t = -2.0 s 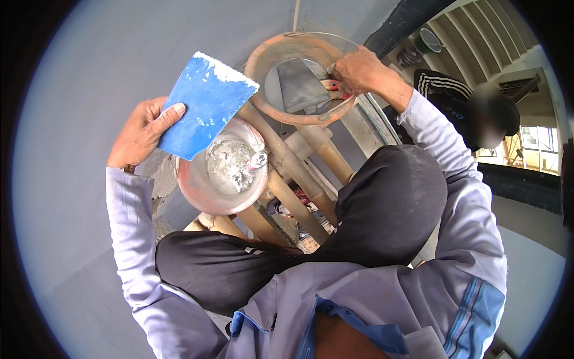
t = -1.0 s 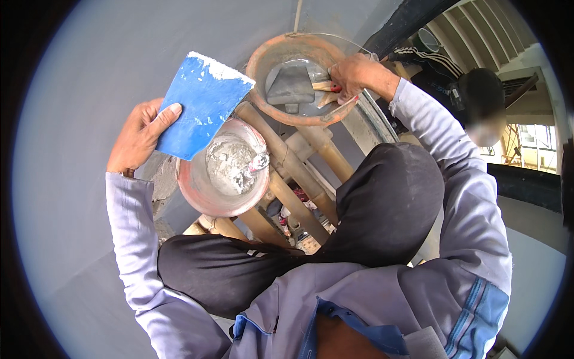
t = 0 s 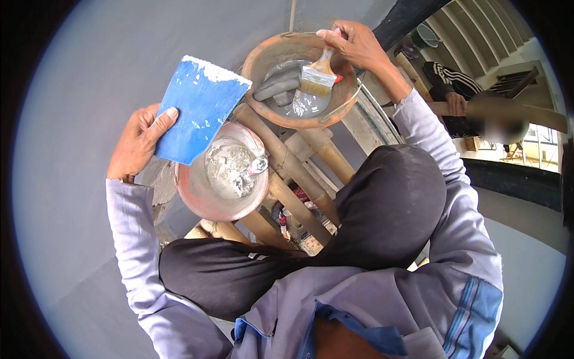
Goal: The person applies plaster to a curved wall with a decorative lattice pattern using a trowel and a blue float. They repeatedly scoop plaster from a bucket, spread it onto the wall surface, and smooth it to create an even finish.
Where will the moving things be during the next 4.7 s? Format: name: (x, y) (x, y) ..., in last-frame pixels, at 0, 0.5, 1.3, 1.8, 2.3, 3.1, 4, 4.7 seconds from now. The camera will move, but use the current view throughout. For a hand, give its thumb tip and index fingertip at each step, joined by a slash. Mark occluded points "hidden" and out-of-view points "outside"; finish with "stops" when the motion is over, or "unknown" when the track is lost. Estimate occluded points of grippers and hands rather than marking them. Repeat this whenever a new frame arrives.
blue plastic scraper float: (200, 109) (198, 116) (198, 138) (199, 139) (195, 139) (186, 176) (199, 191) (198, 192)
metal putty knife with red and black handle: (254, 169) (254, 169) (254, 169) (254, 169) (254, 169) (245, 173) (208, 142) (211, 141)
wooden paintbrush with red tip: (321, 70) (315, 83) (321, 83) (332, 85) (331, 104) hidden hidden hidden
left hand: (174, 110)/(183, 121) (176, 115)/(183, 123) (183, 142)/(185, 148) (179, 138)/(186, 140) (175, 139)/(181, 145) (171, 185)/(179, 185) (193, 205)/(197, 200) (190, 202)/(198, 196)
right hand: (315, 38)/(337, 46) (330, 72)/(332, 71) (345, 70)/(346, 62) (340, 61)/(338, 62) (346, 105)/(340, 95) (268, 157)/(265, 153) (266, 128)/(238, 125) (263, 127)/(239, 127)

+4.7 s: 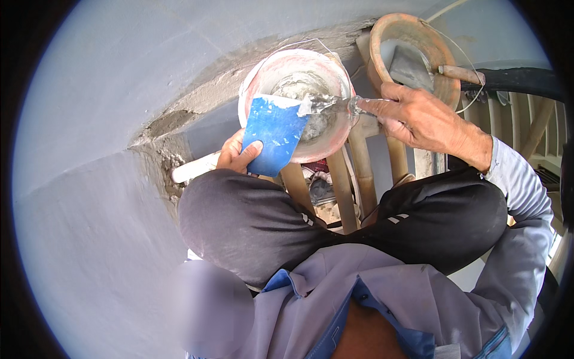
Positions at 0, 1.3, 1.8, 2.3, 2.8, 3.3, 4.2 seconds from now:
blue plastic scraper float: (274, 133) (276, 138) (289, 141) (287, 125) (275, 121) (267, 129) (282, 137)
metal putty knife with red and black handle: (341, 105) (344, 112) (340, 74) (355, 88) (352, 93) (348, 105) (369, 105)
left hand: (262, 141)/(268, 135) (266, 145)/(272, 136) (269, 149)/(279, 141) (273, 134)/(284, 125) (264, 131)/(266, 116) (260, 143)/(264, 120) (264, 144)/(271, 133)
right hand: (391, 120)/(367, 104) (385, 120)/(367, 108) (388, 91)/(371, 62) (383, 105)/(369, 80) (381, 110)/(362, 89) (383, 113)/(363, 97) (405, 124)/(389, 99)

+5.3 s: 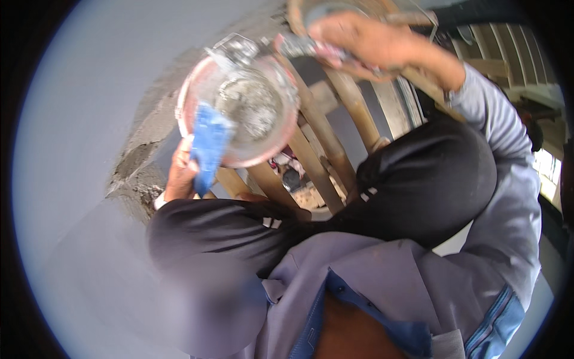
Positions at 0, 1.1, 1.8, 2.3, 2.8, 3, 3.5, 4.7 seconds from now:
blue plastic scraper float: (210, 144) (186, 139) (190, 136) (196, 137) (202, 139) (216, 144) (224, 148) (183, 130)
metal putty knife with red and black handle: (276, 46) (280, 84) (273, 85) (269, 88) (263, 90) (257, 91) (275, 64) (269, 77)
left hand: (199, 153)/(208, 138) (204, 140)/(215, 150) (210, 141)/(221, 148) (211, 151)/(227, 149) (214, 148)/(231, 151) (218, 146)/(236, 152) (218, 152)/(237, 160) (165, 144)/(174, 147)
right hand: (314, 38)/(321, 57) (320, 92)/(302, 70) (308, 95)/(294, 75) (305, 97)/(289, 77) (296, 99)/(282, 79) (291, 100)/(277, 80) (301, 76)/(298, 61) (286, 75)/(284, 72)

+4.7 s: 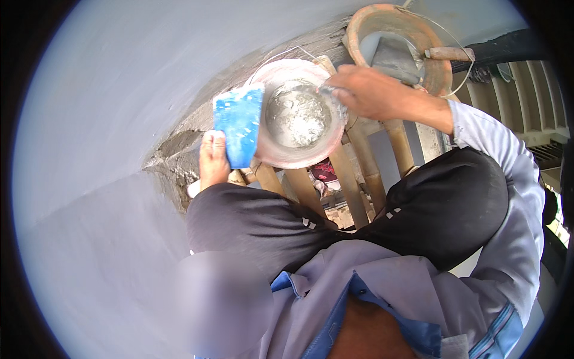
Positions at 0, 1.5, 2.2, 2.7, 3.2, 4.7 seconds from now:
blue plastic scraper float: (239, 124) (452, 69) (391, 55) (443, 51) (508, 29) hidden
grey plastering float with handle: (396, 58) (401, 62) (384, 23) (384, 23) (384, 23) hidden
left hand: (219, 132)/(226, 137) (386, 47)/(401, 33) outside unknown
right hand: (341, 92)/(339, 89) (482, 74)/(457, 62) (413, 62)/(407, 55) (465, 55)/(455, 56) unknown

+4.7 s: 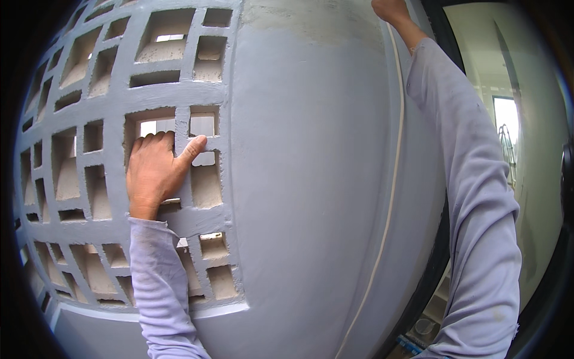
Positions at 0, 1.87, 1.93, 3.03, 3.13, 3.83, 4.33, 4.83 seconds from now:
blue plastic scraper float: hidden hidden hidden (331, 23) (352, 41) (345, 7) (355, 8) hidden
right hand: outside outside outside (349, 39)/(340, 28) (369, 44)/(360, 34) (360, 8)/(354, 6) (366, 20)/(362, 12) outside

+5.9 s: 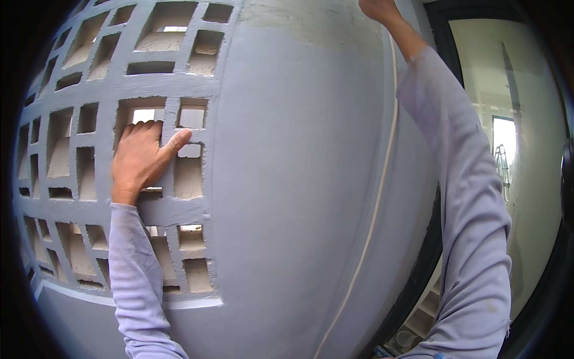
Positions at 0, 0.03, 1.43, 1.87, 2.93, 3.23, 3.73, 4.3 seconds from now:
blue plastic scraper float: hidden hidden (368, 10) (378, 40) (381, 18) (369, 35) (379, 238) outside
left hand: (187, 133)/(158, 137) (184, 133)/(155, 137) (187, 133)/(158, 139) (182, 132)/(153, 137) (182, 136)/(150, 139) (184, 134)/(153, 137) (192, 137)/(162, 136) (202, 135)/(170, 137)
right hand: outside outside (372, 14)/(365, 7) (387, 55)/(380, 40) (383, 17)/(381, 12) (384, 51)/(378, 41) (387, 259)/(387, 237) outside

